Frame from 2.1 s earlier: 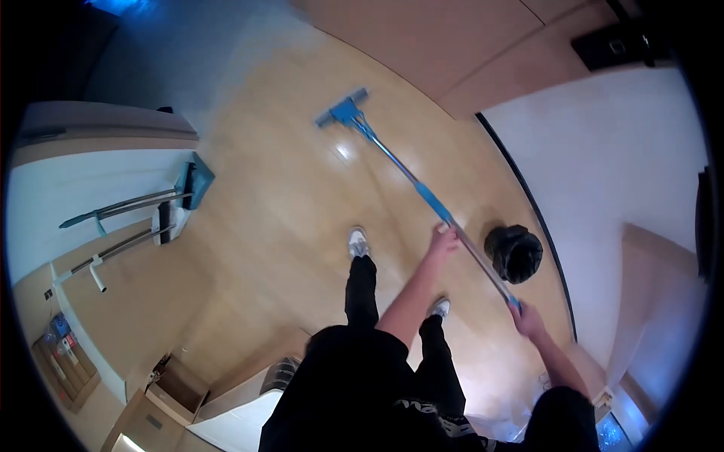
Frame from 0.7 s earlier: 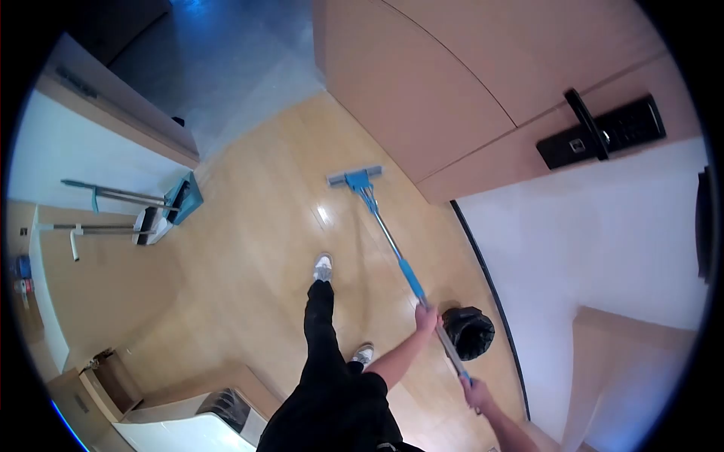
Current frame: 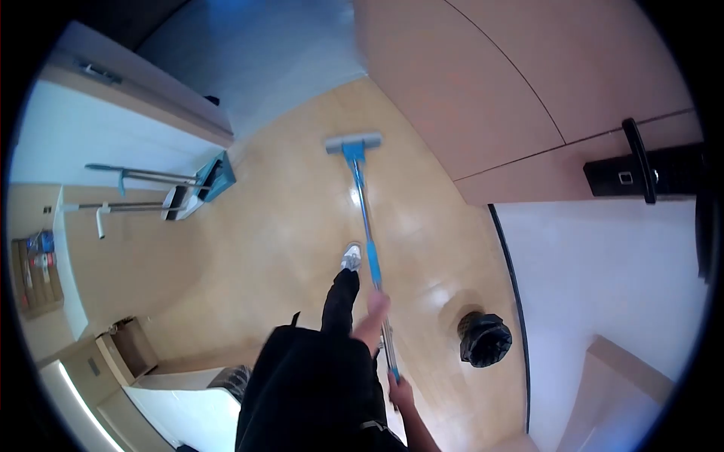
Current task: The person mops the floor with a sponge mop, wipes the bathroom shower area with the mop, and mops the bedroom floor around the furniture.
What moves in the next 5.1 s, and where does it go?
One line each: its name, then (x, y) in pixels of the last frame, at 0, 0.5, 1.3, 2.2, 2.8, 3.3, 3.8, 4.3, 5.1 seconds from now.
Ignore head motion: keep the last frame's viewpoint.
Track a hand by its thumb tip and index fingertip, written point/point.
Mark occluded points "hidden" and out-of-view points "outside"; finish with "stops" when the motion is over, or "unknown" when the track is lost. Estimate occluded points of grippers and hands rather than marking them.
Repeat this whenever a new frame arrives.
blue sponge mop with metal pole: (372, 255) (398, 366) (302, 232) (297, 294) (262, 277) (335, 373) (216, 264) (314, 333) (401, 415)
left hand: (384, 293)/(381, 294) (422, 395)/(419, 399) (319, 328)/(325, 329) (325, 312)/(322, 309) (302, 328)/(294, 319) (374, 424)/(357, 410) (245, 317)/(257, 320) (292, 378)/(295, 377) (397, 425)/(395, 421)
right hand: (392, 375)/(393, 384) outside (335, 311)/(341, 327) (334, 406)/(345, 416) (300, 373)/(315, 378) outside (241, 331)/(245, 328) (356, 412)/(366, 413) outside

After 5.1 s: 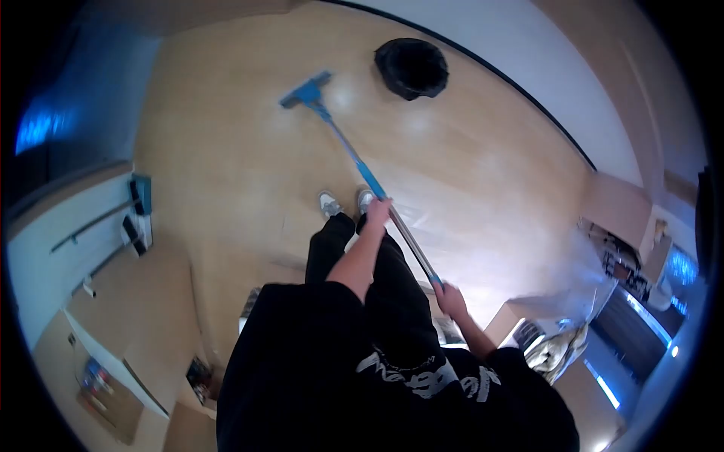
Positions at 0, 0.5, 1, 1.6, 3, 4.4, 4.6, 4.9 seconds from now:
blue sponge mop with metal pole: (370, 180) (347, 91) (483, 248) (378, 221) (352, 261) (356, 277) (309, 287) (240, 299)
left hand: (389, 201)/(386, 199) (354, 183)/(354, 184) (498, 257)/(494, 260) (400, 211)/(405, 215) (378, 252)/(384, 256) (382, 273)/(392, 273) unknown
right hand: (435, 281)/(441, 293) (387, 166)/(392, 181) (542, 314)/(545, 317) (493, 260)/(506, 260) (463, 310)/(480, 302) (457, 322)/(473, 316) unknown

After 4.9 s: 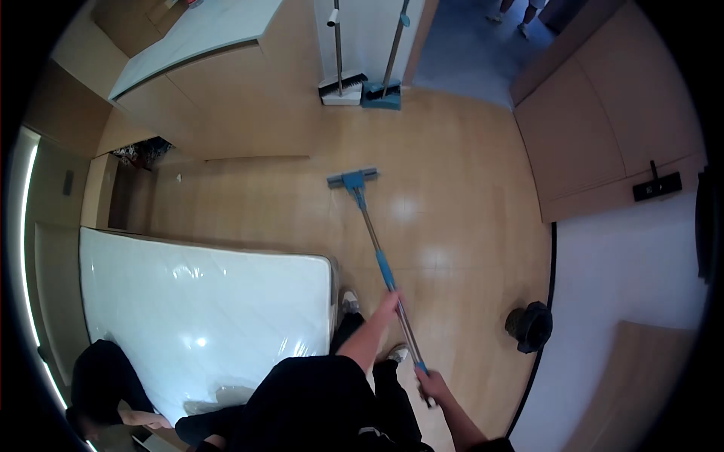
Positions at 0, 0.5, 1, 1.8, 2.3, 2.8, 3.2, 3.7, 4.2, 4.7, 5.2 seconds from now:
blue sponge mop with metal pole: (385, 269) (326, 163) (324, 254) (384, 245) (388, 265) (427, 211) (461, 211) (325, 180) (162, 164) (247, 164) (372, 155)
left hand: (399, 290)/(399, 294) (339, 242)/(354, 251) (344, 383)/(345, 397) (455, 360)/(456, 367) (492, 338)/(493, 348) (478, 245)/(480, 254) (491, 209)/(495, 214) (362, 183)/(369, 186) (284, 213)/(290, 213) (305, 185)/(312, 187) (402, 145)/(410, 155)
right hand: (417, 371)/(419, 384) (340, 231)/(352, 233) (332, 312)/(343, 283) (400, 288)/(403, 267) (407, 293)/(400, 272) (504, 237)/(502, 238) (569, 236)/(558, 229) (424, 176)/(420, 167) (196, 157)/(203, 157) (318, 152)/(329, 152) (490, 131)/(490, 129)

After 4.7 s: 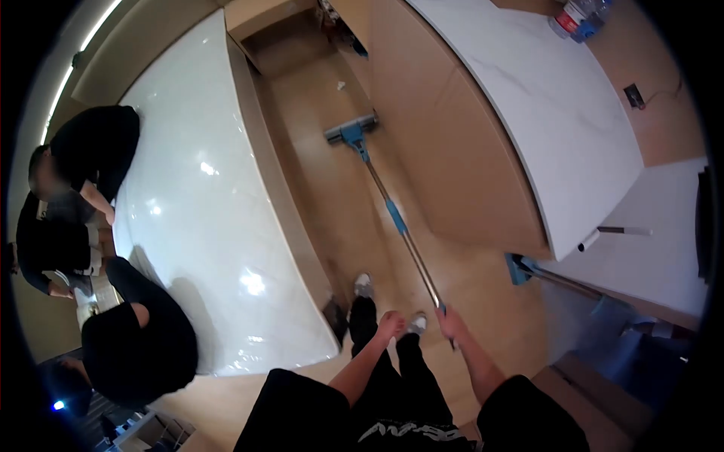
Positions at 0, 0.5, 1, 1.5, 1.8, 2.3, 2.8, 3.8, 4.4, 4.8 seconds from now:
blue sponge mop with metal pole: (396, 217) (452, 345) (388, 206) (292, 113) (349, 223) (377, 303) (277, 157) (431, 365) (346, 273) (393, 356)
left hand: (400, 314)/(401, 315) (468, 368)/(461, 374) (420, 248)/(409, 249) (339, 265)/(343, 268) (376, 302)/(378, 307) (401, 331)/(401, 336) (306, 212)/(313, 213) (450, 377)/(448, 383) (364, 332)/(359, 327) (401, 363)/(399, 367)
right hand: (438, 308)/(442, 312) (484, 444)/(489, 437) (450, 313)/(456, 294) (325, 175)/(326, 179) (406, 328)/(411, 327) (429, 414)/(432, 418) (309, 230)/(313, 252) (478, 446)/(479, 447) (369, 359)/(368, 366) (424, 439)/(425, 438)

